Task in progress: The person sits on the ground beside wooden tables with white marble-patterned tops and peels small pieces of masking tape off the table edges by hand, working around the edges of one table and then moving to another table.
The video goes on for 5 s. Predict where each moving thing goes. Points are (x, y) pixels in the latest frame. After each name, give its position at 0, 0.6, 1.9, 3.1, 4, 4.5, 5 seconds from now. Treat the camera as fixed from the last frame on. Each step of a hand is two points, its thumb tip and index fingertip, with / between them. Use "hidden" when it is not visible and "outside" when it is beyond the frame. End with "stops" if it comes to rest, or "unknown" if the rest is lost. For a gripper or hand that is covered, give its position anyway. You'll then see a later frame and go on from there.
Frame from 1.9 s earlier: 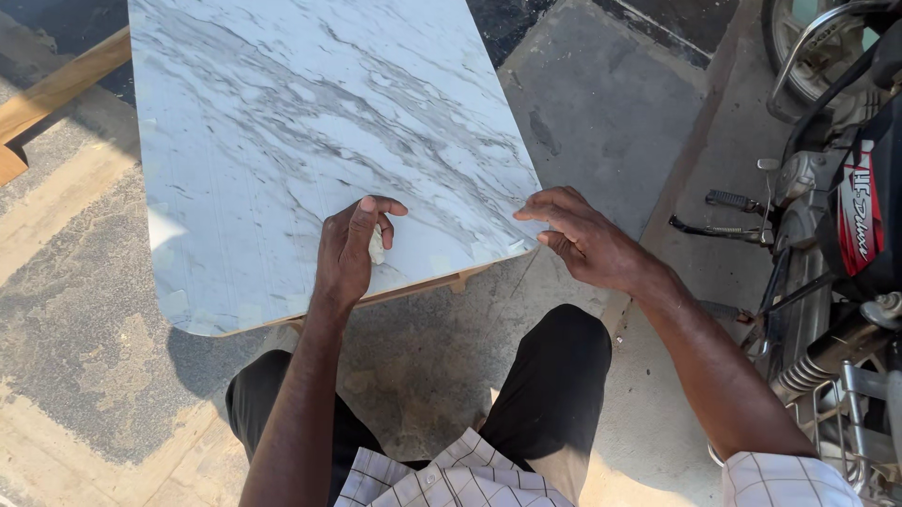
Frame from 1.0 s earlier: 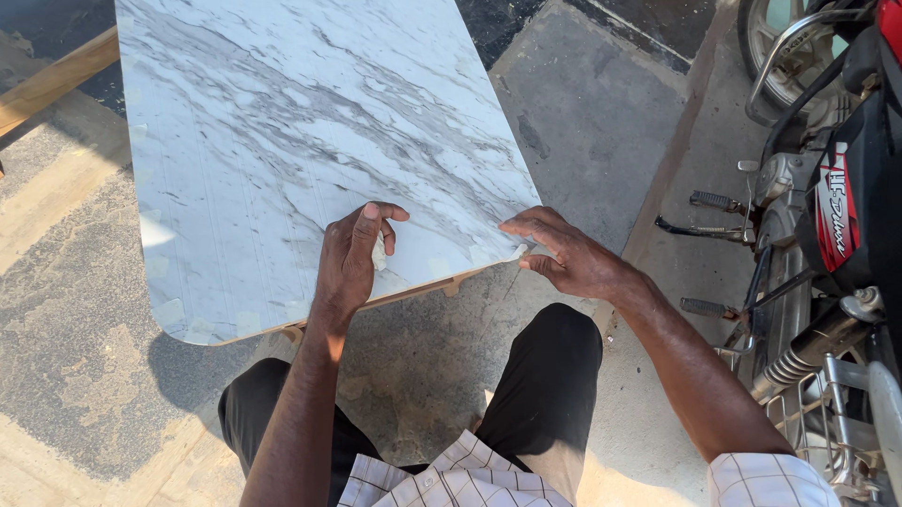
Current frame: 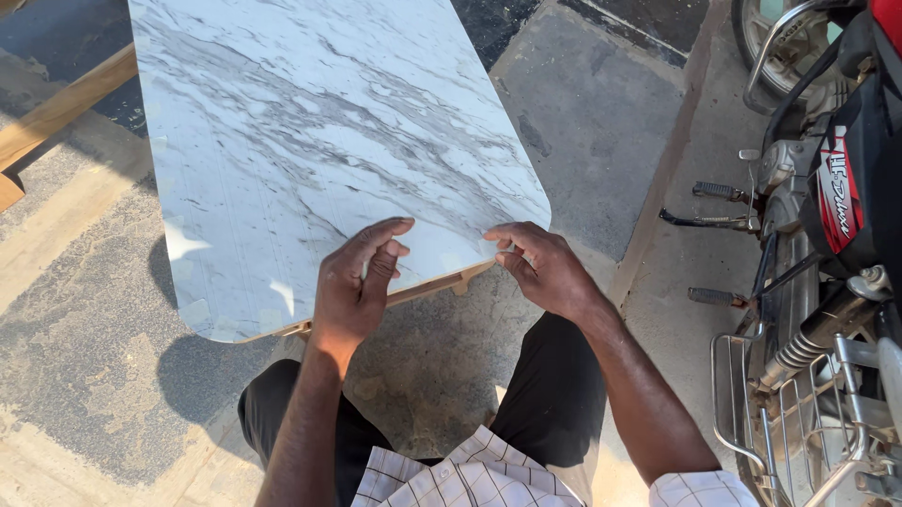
crumpled wad of masking tape: hidden hidden (400, 331) hidden hidden (376, 323) hidden
left hand: (399, 249)/(408, 230) (346, 206)/(376, 226) (419, 348)/(412, 289) (307, 238)/(312, 262) (296, 248)/(315, 225) (399, 314)/(393, 266) (290, 234)/(294, 229)
right hand: (499, 257)/(489, 238) (502, 248)/(479, 242) (447, 369)/(429, 357) (458, 272)/(426, 264) (479, 286)/(463, 278) (423, 324)/(405, 297) (407, 285)/(380, 273)

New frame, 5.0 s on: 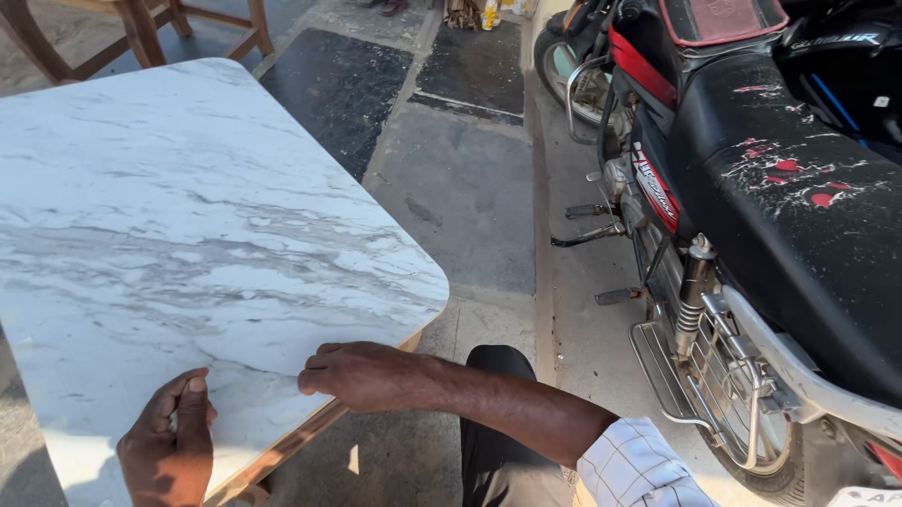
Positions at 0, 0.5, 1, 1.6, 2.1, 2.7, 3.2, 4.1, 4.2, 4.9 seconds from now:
crumpled wad of masking tape: hidden hidden hidden (182, 408) (143, 420) (177, 405) (174, 404) (186, 407) stops
small piece of masking tape: hidden hidden hidden hidden hidden hidden (308, 396) (305, 393) (303, 385) (279, 435)
left hand: (196, 386)/(200, 379) (188, 385)/(190, 389) (185, 393)/(186, 398) (180, 454)/(163, 368) (149, 369)/(184, 402) (119, 373)/(181, 395) (117, 379)/(179, 394) (128, 379)/(194, 388) stops
right hand: (336, 389)/(305, 388) (331, 399)/(300, 393) (340, 404)/(311, 398) (348, 463)/(320, 441) (308, 391)/(284, 382) (321, 390)/(291, 399) (319, 389)/(293, 391) (326, 388)/(294, 383) (328, 386)/(295, 374) (327, 406)/(298, 402)

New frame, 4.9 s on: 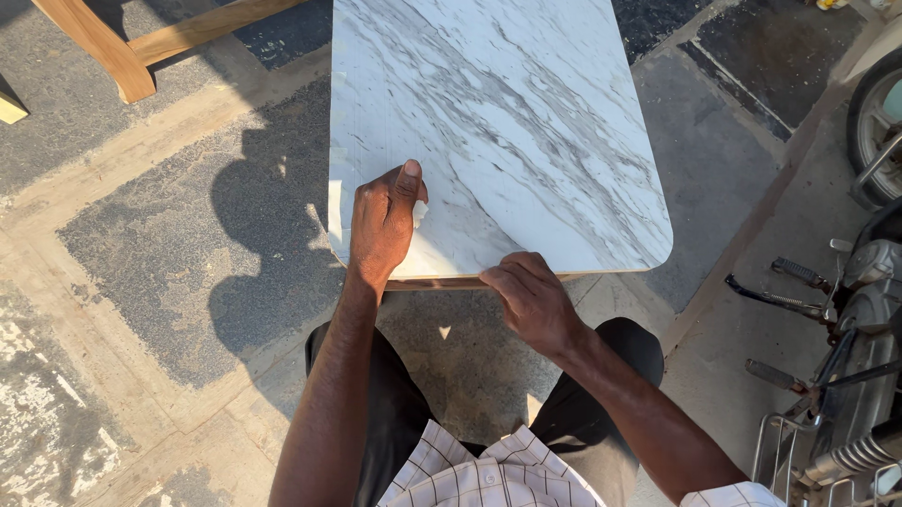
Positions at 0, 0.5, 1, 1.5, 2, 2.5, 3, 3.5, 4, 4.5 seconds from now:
crumpled wad of masking tape: (420, 213) (445, 246) (396, 185) (426, 195) (412, 187) (410, 200) (398, 223) (388, 230) (375, 217) (373, 220)
small piece of masking tape: (458, 285) (432, 307) hidden hidden hidden hidden hidden hidden hidden hidden
left hand: (407, 162)/(421, 205) (450, 256)/(465, 218) (392, 137)/(397, 181) (421, 168)/(423, 159) (429, 179)/(419, 155) (397, 175)/(421, 156) (397, 188)/(414, 176) (388, 193)/(406, 185) (357, 188)/(394, 178) (398, 230)/(412, 232)
right hand: (497, 290)/(487, 272) (463, 329)/(448, 292) (446, 277)/(432, 257) (453, 252)/(443, 195) (468, 242)/(463, 176) (462, 291)/(448, 260) (462, 289)/(439, 258) (465, 289)/(446, 273) (462, 332)/(442, 316) (460, 322)/(474, 303)

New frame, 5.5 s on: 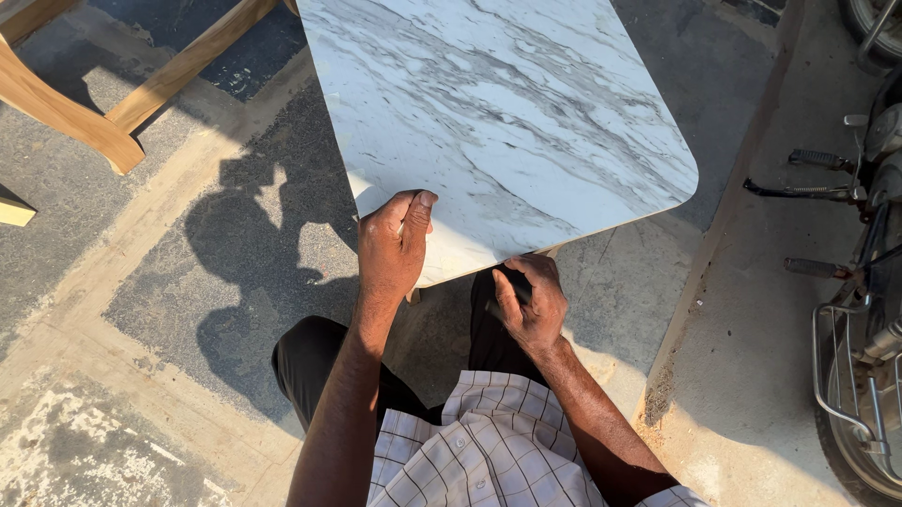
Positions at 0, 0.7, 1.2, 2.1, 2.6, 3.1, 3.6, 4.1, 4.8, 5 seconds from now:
left hand: (431, 200)/(437, 204) (441, 173)/(440, 176) (432, 191)/(433, 196) stops
right hand: (500, 274)/(515, 263) (494, 246)/(514, 232) (499, 268)/(520, 256) (497, 263)/(507, 262) (488, 268)/(501, 264) (479, 272)/(495, 269) (495, 262)/(502, 258) (502, 267)/(506, 261) (502, 269)/(510, 264) (512, 267)/(508, 267)

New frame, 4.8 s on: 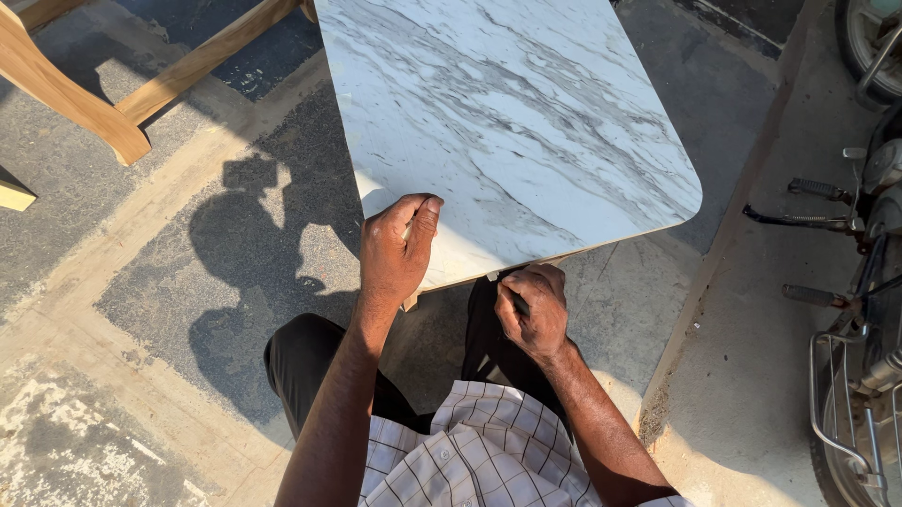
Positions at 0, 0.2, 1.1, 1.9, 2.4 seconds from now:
left hand: (436, 205)/(440, 206) (436, 207)/(440, 207) (426, 220)/(427, 219) (437, 217)/(434, 217) (439, 215)/(438, 216)
right hand: (500, 285)/(509, 280) (511, 284)/(507, 283) (496, 283)/(483, 286) stops

